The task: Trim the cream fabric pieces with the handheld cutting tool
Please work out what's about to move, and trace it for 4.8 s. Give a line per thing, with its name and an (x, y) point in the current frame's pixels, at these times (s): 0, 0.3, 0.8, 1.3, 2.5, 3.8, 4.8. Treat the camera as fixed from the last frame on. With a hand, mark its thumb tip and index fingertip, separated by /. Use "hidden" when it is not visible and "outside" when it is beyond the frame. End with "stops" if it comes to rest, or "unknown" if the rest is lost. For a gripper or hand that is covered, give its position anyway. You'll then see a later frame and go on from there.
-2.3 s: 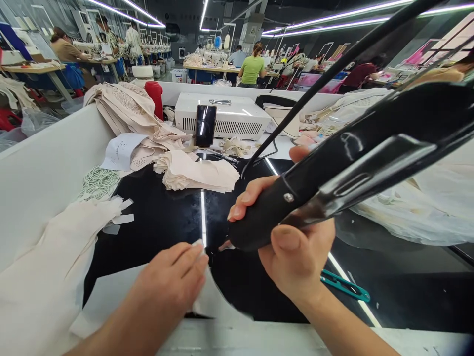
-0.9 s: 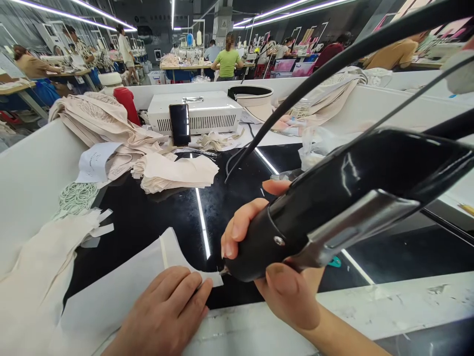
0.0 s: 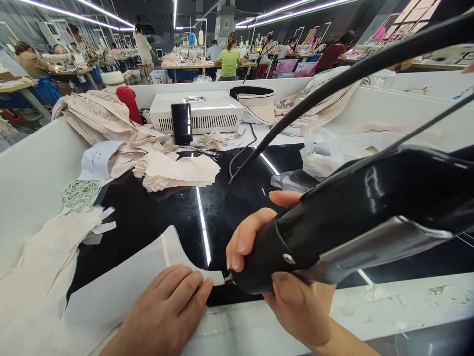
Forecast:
black handheld cutting tool: (355, 222) (352, 227) (332, 214) (325, 215) (325, 230) (349, 230) (346, 229)
cream fabric piece: (136, 282) (133, 282) (132, 295) (129, 297) (132, 288) (131, 276) (132, 277)
left hand: (203, 299)/(210, 281) (194, 305)/(204, 287) (196, 315)/(209, 295) (201, 318)/(208, 291) (200, 310)/(205, 283) (189, 276)/(199, 276) (182, 280)/(201, 272)
right hand: (270, 264)/(274, 200) (283, 280)/(279, 200) unknown

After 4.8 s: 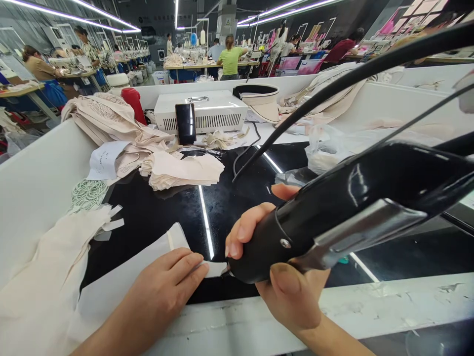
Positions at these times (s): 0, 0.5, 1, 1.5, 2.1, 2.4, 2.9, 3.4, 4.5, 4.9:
black handheld cutting tool: (347, 213) (322, 187) (297, 191) (285, 185) (279, 185) (283, 182) (271, 183) (275, 190) (271, 210) (274, 205)
cream fabric piece: (142, 269) (171, 272) (194, 286) (189, 285) (186, 286) (185, 286) (185, 286) (184, 288) (182, 293) (183, 294)
left hand: (189, 273)/(207, 266) (177, 261)/(189, 253) (192, 278)/(197, 284) (199, 265)/(211, 246) (193, 266)/(208, 246) (194, 266)/(208, 247) (194, 266)/(208, 247) (193, 266)/(209, 246) (199, 262)/(210, 240) (199, 264)/(212, 239)
right hand: (275, 264)/(281, 191) (263, 220)/(278, 200) (255, 212)/(261, 200) (244, 206)/(257, 195) (232, 206)/(252, 196) (240, 200)/(254, 192) (233, 201)/(247, 192) (231, 210)/(249, 195) (224, 238)/(242, 212) (225, 238)/(246, 212)

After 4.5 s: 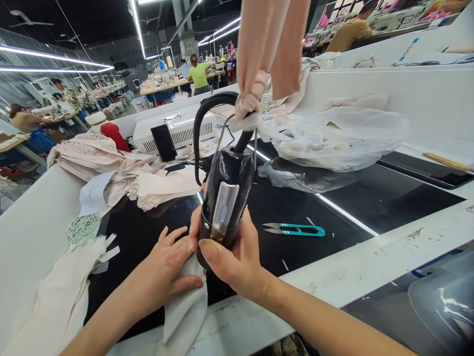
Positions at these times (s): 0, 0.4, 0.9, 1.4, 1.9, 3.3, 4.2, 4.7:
black handheld cutting tool: (224, 206) (225, 201) (223, 206) (238, 190) (243, 184) (208, 168) (189, 172) (197, 175)
cream fabric piece: (186, 307) (187, 307) (187, 305) (188, 307) (176, 302) (180, 286) (179, 287) (179, 290)
left hand: (198, 271)/(205, 247) (198, 273)/(206, 245) (194, 268)/(209, 245) (192, 271)/(200, 255) (176, 280)/(197, 285) (174, 259)/(187, 249) stops
right hand: (188, 238)/(206, 213) (190, 238)/(207, 212) (190, 239)/(203, 212) (200, 222)/(219, 204) (211, 215)/(222, 202) (183, 194)/(194, 163) (166, 195)/(178, 171) (174, 203)/(184, 174)

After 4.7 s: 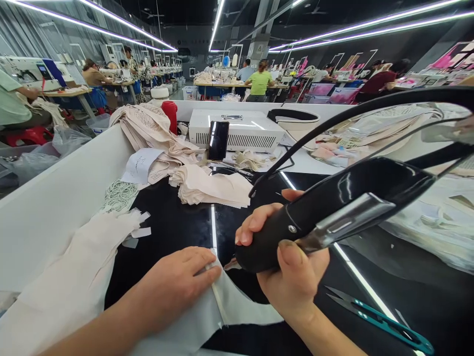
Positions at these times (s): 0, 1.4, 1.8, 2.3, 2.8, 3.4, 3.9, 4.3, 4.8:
black handheld cutting tool: (333, 214) (320, 224) (319, 231) (393, 254) (389, 263) (359, 250) (337, 238) (301, 237) (341, 206)
cream fabric piece: (204, 311) (208, 318) (208, 320) (199, 301) (181, 289) (181, 301) (181, 300) (183, 295) (221, 301)
left hand: (209, 274)/(219, 270) (214, 291)/(227, 293) (210, 291)/(230, 295) (218, 298)/(237, 297) (220, 303)/(235, 299) (222, 317)/(245, 310) (224, 314)/(245, 310) (223, 310)/(243, 307) (224, 276)/(230, 284)
right hand: (280, 235)/(283, 195) (301, 255)/(303, 221) (309, 267)/(305, 235) (375, 302)/(361, 234) (366, 301)/(354, 267) (348, 291)/(340, 259) (333, 282)/(327, 254) (312, 269)/(306, 242) (382, 256)/(403, 222)

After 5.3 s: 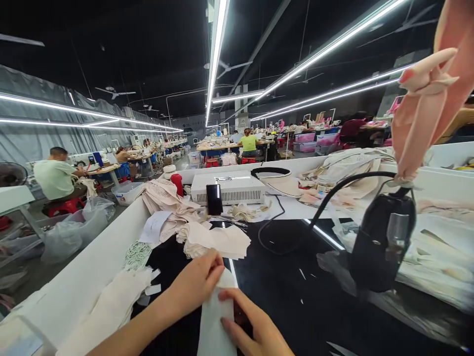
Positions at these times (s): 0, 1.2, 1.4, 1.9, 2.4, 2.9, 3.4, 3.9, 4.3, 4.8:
cream fabric piece: (217, 316) (217, 239) (213, 240) (218, 240) stops
cream fabric piece: hidden hidden hidden outside outside (83, 352) (170, 353) (189, 335) (189, 340) (219, 315)
left hand: (220, 265)/(222, 271) (203, 230)/(199, 223) (195, 230)/(192, 224) (130, 276)/(127, 268) (119, 299)/(115, 289) (117, 275)/(129, 265) (185, 300)/(192, 274) (208, 288)/(194, 308) (203, 284)/(195, 306) (232, 346)/(224, 326)
right hand: (228, 317)/(217, 301) (232, 233)/(233, 226) (237, 234)/(231, 231) (221, 261)/(213, 264) (210, 277)/(203, 285) (206, 289)/(195, 296) (179, 346)/(165, 343) outside outside (238, 283)/(223, 285)

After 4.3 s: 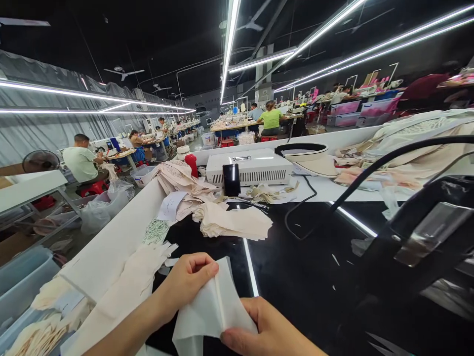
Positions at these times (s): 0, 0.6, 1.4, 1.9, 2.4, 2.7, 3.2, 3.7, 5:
black handheld cutting tool: (418, 242) (418, 242) (418, 242) (418, 242) (408, 227) (383, 240) (370, 263) (329, 252) (326, 253)
cream fabric piece: (210, 311) (239, 292) (239, 293) (242, 291) (241, 291) (240, 293) (234, 290) stops
left hand: (222, 263)/(214, 281) (254, 323)/(244, 302) (261, 334)/(252, 312) (268, 336)/(264, 316) (263, 332)/(264, 319) (265, 337)/(266, 326) (274, 338)/(276, 351) (274, 350)/(276, 345) (273, 336)/(280, 348)
right hand: (220, 337)/(238, 336) (258, 263)/(242, 264) (275, 275)/(249, 269) unknown

